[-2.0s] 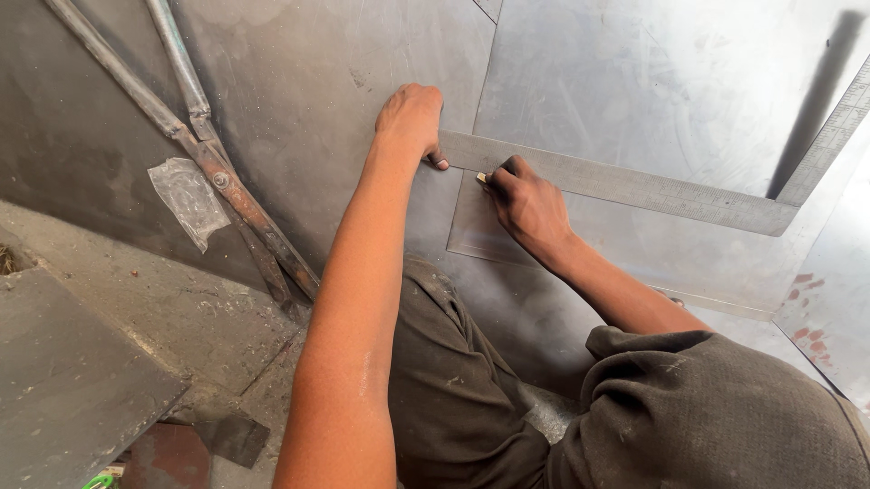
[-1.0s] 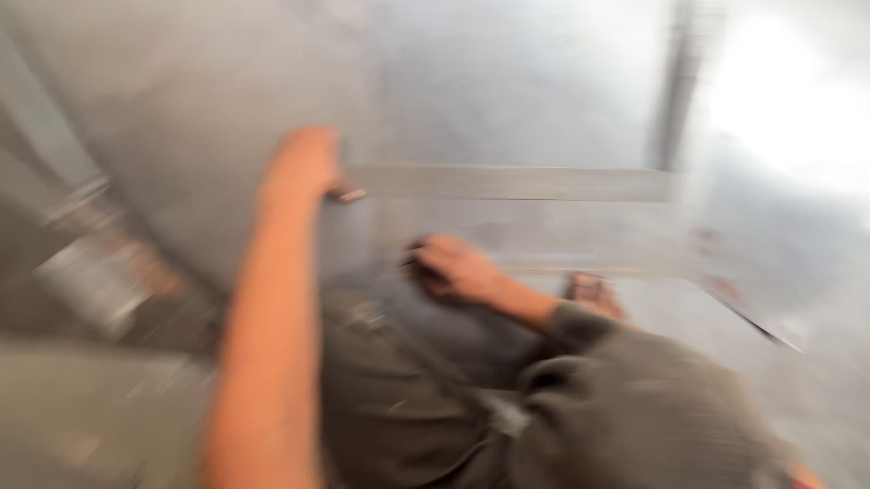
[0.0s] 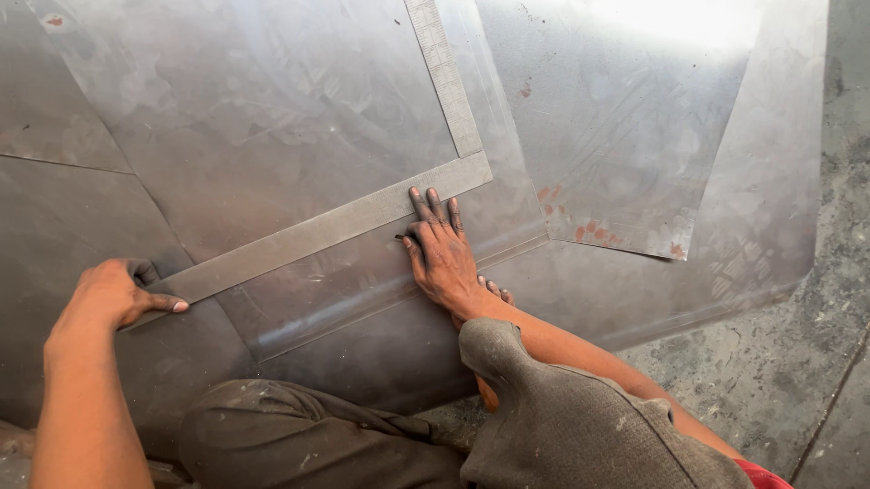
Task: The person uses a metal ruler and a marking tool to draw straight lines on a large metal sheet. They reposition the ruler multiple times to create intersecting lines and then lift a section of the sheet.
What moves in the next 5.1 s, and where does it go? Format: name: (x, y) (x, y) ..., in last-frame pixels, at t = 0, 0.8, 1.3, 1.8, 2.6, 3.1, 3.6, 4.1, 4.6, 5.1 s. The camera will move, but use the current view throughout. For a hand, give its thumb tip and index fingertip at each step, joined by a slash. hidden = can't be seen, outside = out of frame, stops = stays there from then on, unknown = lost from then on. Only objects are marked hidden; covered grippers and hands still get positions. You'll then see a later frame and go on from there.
L-shaped metal ruler: (351, 220) (354, 216) (357, 212) (365, 206) (379, 197) stops
small yellow marking tool: (402, 236) (408, 230) (410, 226) (359, 242) (269, 270) (277, 259) (276, 268) (266, 266) (271, 268) (284, 275)
left hand: (188, 310)/(140, 283) (196, 304)/(163, 279) (199, 302)/(162, 281) (203, 294)/(163, 264) (209, 287)/(168, 268) (211, 287)/(177, 265) stops
right hand: (406, 239)/(411, 236) (413, 230)/(417, 226) (415, 228)/(420, 224) (404, 239)/(405, 234) (271, 275)/(271, 266) (293, 261)/(293, 258) (282, 276)/(275, 267) (275, 268)/(279, 264) (274, 274)/(267, 265) (316, 297)/(315, 299)

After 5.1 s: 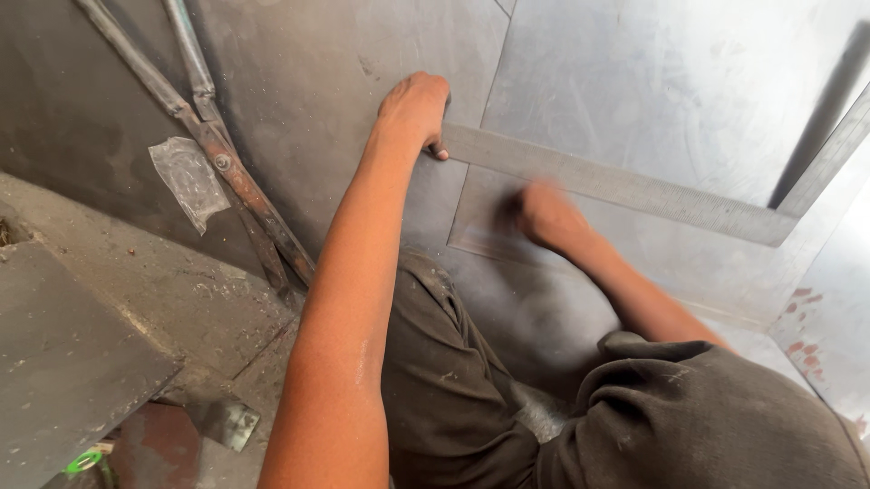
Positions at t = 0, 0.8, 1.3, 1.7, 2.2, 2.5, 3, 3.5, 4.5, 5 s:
small yellow marking tool: (516, 199) (523, 220) (521, 218) (496, 184) (490, 177) (491, 176) (490, 175) (477, 212) (496, 183) (475, 202)
right hand: (506, 232)/(502, 233) (520, 228)/(519, 214) (518, 224)/(518, 211) (494, 190)/(497, 177) (491, 184)/(494, 178) (493, 185)/(495, 179) (494, 181)/(497, 179) (485, 229)/(480, 211) (494, 191)/(496, 179) (482, 222)/(483, 213)

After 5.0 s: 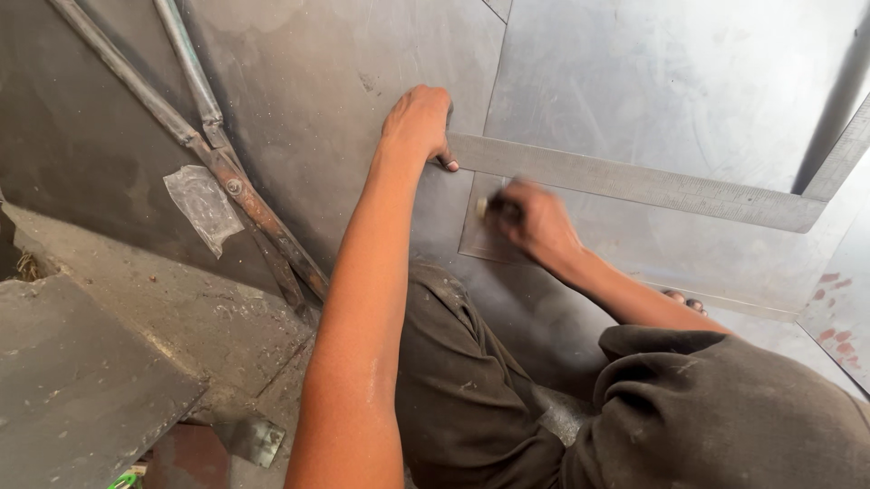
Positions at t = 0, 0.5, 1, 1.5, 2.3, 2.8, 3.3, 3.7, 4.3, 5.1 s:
L-shaped metal ruler: (662, 190) (662, 188) (657, 188) (658, 189) (658, 185) (633, 168) (524, 167) (540, 151) (727, 24) (678, 61)
small yellow marking tool: (485, 208) (491, 181) (498, 188) (506, 195) (489, 177) hidden hidden hidden hidden hidden
large rectangular metal sheet with folded edge: (666, 95) (666, 95) (666, 95) (666, 95) (666, 95) (666, 95) (705, 110) (727, 86) (738, 102) (792, 68)
left hand: (450, 171)/(431, 131) (450, 170)/(431, 132) (449, 169)/(432, 127) (450, 171)/(430, 133) (451, 166)/(433, 126) (446, 160)/(443, 113) (389, 213)/(344, 156) (406, 232)/(352, 184) (483, 154)/(430, 112) (529, 34)/outside
right hand: (493, 227)/(494, 217) (494, 187)/(499, 185) (497, 246)/(490, 240) (504, 200)/(505, 190) (502, 196)/(506, 195) (783, 261)/(784, 243) (768, 287)/(785, 288) (736, 280)/(718, 287) (741, 309)/(724, 313) outside

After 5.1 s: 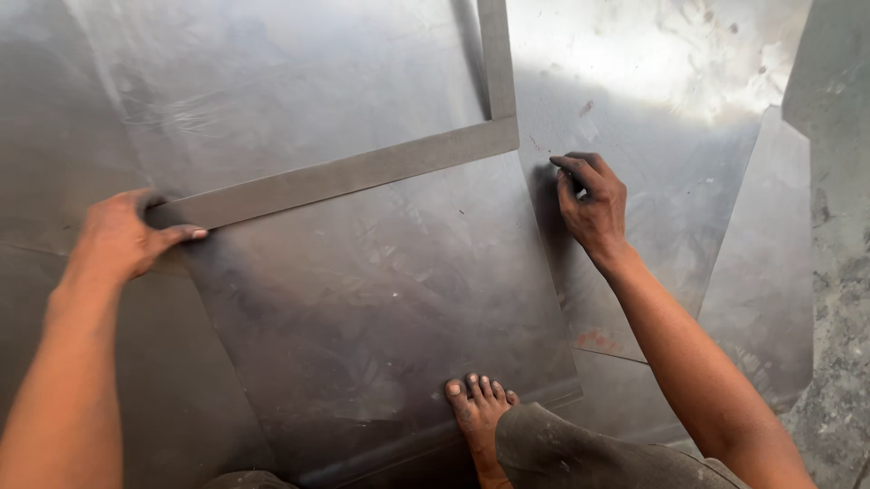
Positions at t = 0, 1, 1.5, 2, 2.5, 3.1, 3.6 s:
L-shaped metal ruler: (360, 173) (357, 183) (357, 182) (353, 182) (313, 201) (324, 200) (323, 197)
small yellow marking tool: hidden (503, 171) (503, 170) (493, 218) (506, 169) (445, 207) (444, 208)
left hand: (205, 235)/(166, 202) (206, 245)/(174, 225) (207, 245)/(176, 225) (199, 244)/(159, 214) (170, 263)/(143, 247) (167, 277)/(134, 246) (168, 278)/(135, 246)
right hand: (561, 172)/(555, 157) (500, 180)/(500, 164) (498, 176)/(500, 170) (503, 220)/(507, 217) (499, 174)/(499, 168) (455, 210)/(461, 204) (450, 210)/(455, 209)

